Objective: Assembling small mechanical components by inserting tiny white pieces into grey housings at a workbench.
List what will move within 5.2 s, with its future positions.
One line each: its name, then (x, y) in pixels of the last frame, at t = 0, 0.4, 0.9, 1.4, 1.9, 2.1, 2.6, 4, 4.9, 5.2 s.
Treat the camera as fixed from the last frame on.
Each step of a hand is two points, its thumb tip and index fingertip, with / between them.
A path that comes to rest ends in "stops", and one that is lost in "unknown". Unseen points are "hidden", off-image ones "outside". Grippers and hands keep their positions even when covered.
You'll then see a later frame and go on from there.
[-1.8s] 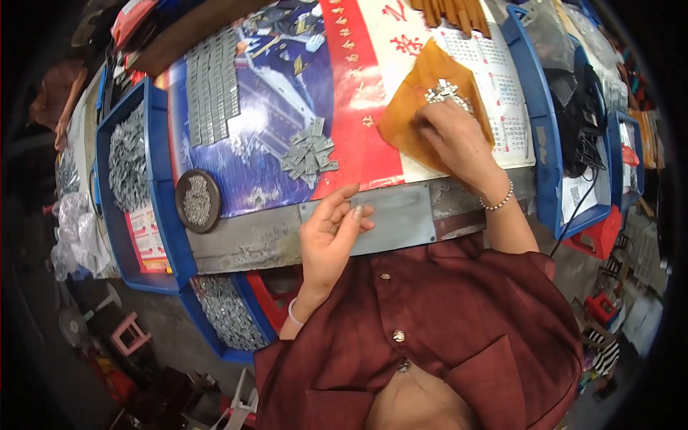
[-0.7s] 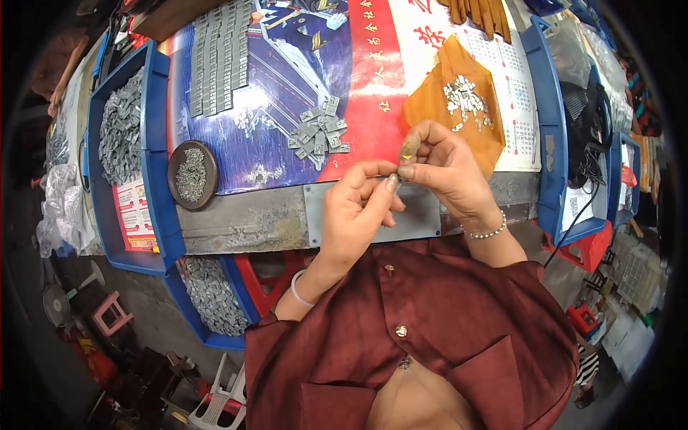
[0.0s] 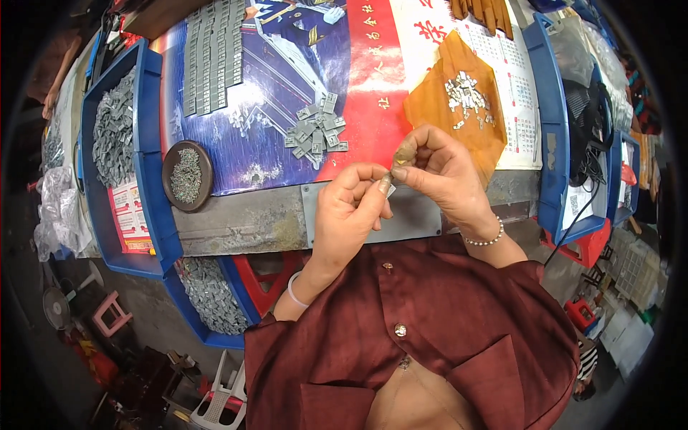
small grey housing: (389, 190) (380, 181) (377, 180) (373, 182) (377, 188) (375, 188) (384, 192) (368, 195) (348, 210) (315, 201)
left hand: (382, 181)/(386, 175) (371, 192)/(364, 159) (374, 194)/(362, 153) (373, 193)/(361, 153) (378, 195)/(366, 162) (377, 196)/(365, 162) (382, 201)/(369, 165) (369, 205)/(353, 168) (354, 209)/(342, 166) (314, 209)/(297, 167)
right hand: (397, 171)/(402, 154) (402, 171)/(409, 158) (387, 179)/(396, 167) (385, 179)/(389, 166) (384, 177)/(389, 166) (382, 179)/(391, 170) (393, 180)/(390, 168) (378, 194)/(378, 179) (371, 213)/(351, 198) (336, 202)/(319, 194)

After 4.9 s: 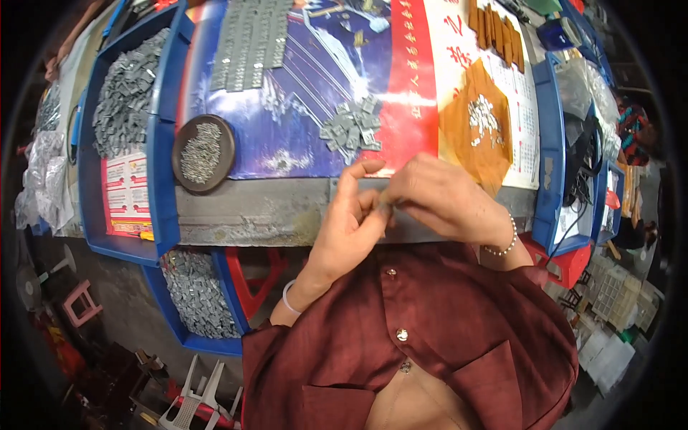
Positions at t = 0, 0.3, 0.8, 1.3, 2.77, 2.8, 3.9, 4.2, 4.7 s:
small grey housing: (384, 205) (357, 191) (283, 72) (278, 69) hidden hidden hidden hidden hidden
small grey housing: hidden hidden hidden hidden (382, 183) (384, 184) hidden hidden (446, 199)
tiny white insert: hidden hidden hidden hidden hidden hidden (475, 144) (472, 155) (465, 181)
left hand: (387, 206)/(377, 164) (352, 200)/(337, 158) (325, 208)/(295, 190) (328, 209)/(304, 193) (371, 181)/(360, 151) (373, 181)/(363, 152) (419, 191)/(420, 176) (420, 191)/(421, 176) (440, 179)/(447, 182)
right hand: (409, 209)/(396, 191) (380, 193)/(368, 182) (300, 73)/(296, 63) (293, 70)/(290, 59) (403, 183)/(396, 155) (407, 180)/(401, 154) (486, 149)/(491, 141) (479, 145)/(486, 137) (470, 183)/(485, 170)

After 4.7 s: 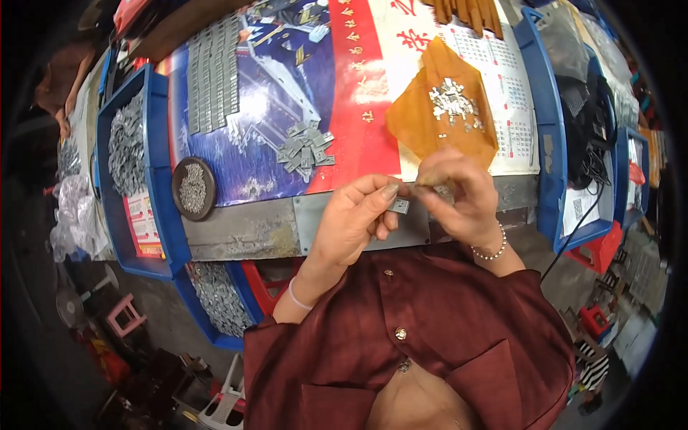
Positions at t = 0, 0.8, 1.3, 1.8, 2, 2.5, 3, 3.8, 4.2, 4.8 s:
small grey housing: (399, 205) (388, 231) (388, 227) (389, 222) (385, 205) (379, 185) (381, 186) (370, 182) (367, 185) (362, 187)
tiny white insert: (410, 186) (397, 215) (393, 204) (388, 201) (391, 188) (387, 177) hidden hidden hidden hidden
left hand: (387, 187)/(400, 186) (386, 209)/(392, 213) (384, 212)/(385, 211) (383, 212)/(383, 210) (376, 202)/(378, 193) (376, 197)/(373, 176) (379, 196)/(378, 176) (369, 191)/(367, 174) (369, 192)/(369, 179) (365, 189)/(364, 179)
right hand: (421, 186)/(430, 172) (407, 218)/(407, 217) (413, 194)/(410, 178) (396, 198)/(397, 185) (399, 191)/(402, 179) (393, 183)/(400, 171) (389, 178)/(396, 169) (377, 178)/(382, 167) (379, 175)/(380, 163) (369, 180)/(373, 171)

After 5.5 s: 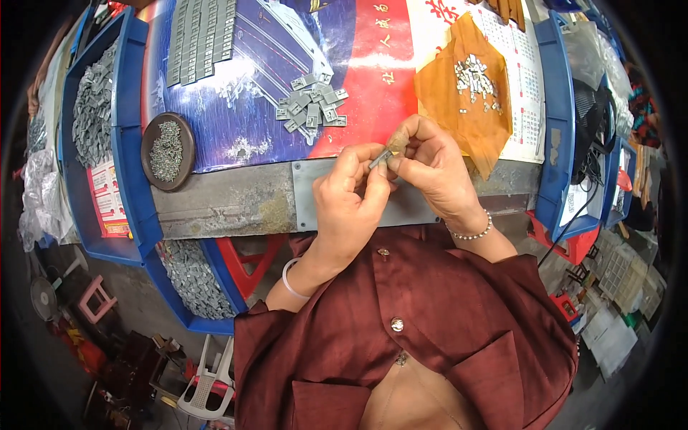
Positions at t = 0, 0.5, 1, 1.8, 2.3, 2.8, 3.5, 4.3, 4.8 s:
small grey housing: (378, 160) (380, 165) (375, 167) (355, 186) (345, 198) (322, 198) (317, 177) (277, 102) (231, 62)
left hand: (381, 167)/(380, 151) (384, 175)/(379, 147) (376, 177)/(373, 147) (351, 194)/(336, 142) (341, 205)/(328, 148) (320, 208)/(297, 149) (313, 192)/(286, 135) (274, 181)/(248, 144) (287, 177)/(262, 162)
right hand: (393, 161)/(395, 146) (393, 165)/(394, 144) (389, 167)/(392, 150) (384, 184)/(376, 155) (370, 207)/(352, 185) (342, 209)/(328, 180) (338, 187)/(318, 145) (284, 112)/(270, 88) (244, 66)/(237, 51)

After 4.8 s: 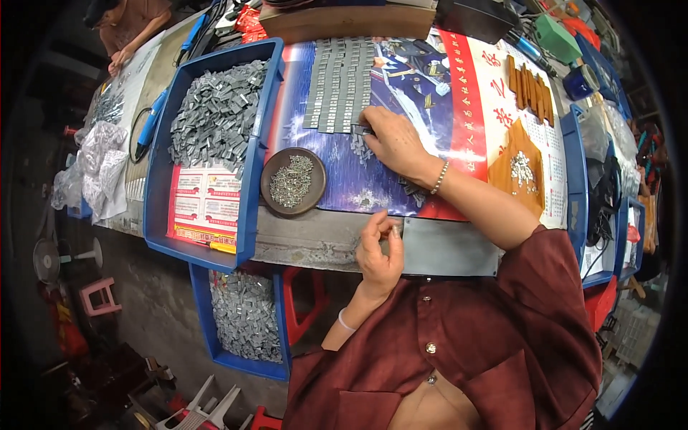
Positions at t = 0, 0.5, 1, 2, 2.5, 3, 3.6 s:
small grey housing: hidden hidden (440, 163) (439, 183) (440, 219) (457, 221) (459, 227)
right hand: (369, 135)/(367, 122) (369, 129)/(366, 117) (451, 164)/(449, 153) (453, 190)/(445, 168) (454, 222)/(444, 204) (466, 222)/(462, 208) (518, 196)/(520, 188)

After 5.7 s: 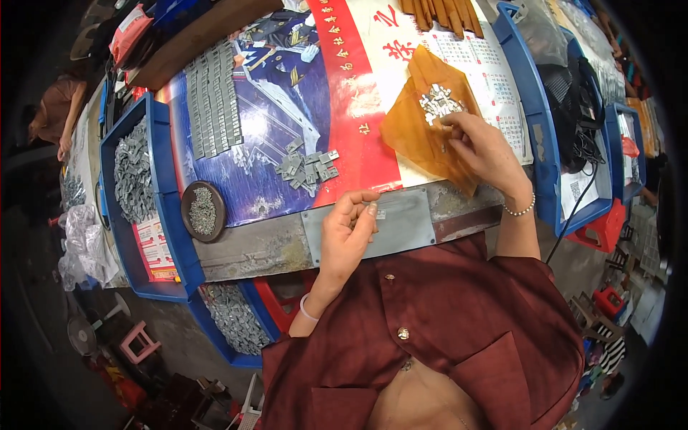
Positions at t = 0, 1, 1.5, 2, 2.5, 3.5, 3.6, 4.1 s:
small grey housing: (380, 214) (386, 215) (391, 208) (381, 214) (376, 201) (366, 203) stops
left hand: (373, 207)/(375, 197) (379, 207)/(382, 197) (380, 202)/(382, 191) (373, 207)/(375, 201) (365, 203)/(366, 186) (369, 208)/(347, 183) (369, 208)/(351, 182) (361, 212)/(345, 185)
right hand: (459, 146)/(449, 125) (437, 156)/(437, 148) (389, 193)/(393, 172) (380, 198)/(384, 188) (384, 190)/(392, 174) (368, 190)/(373, 181) (368, 190)/(374, 181) (369, 194)/(366, 183)

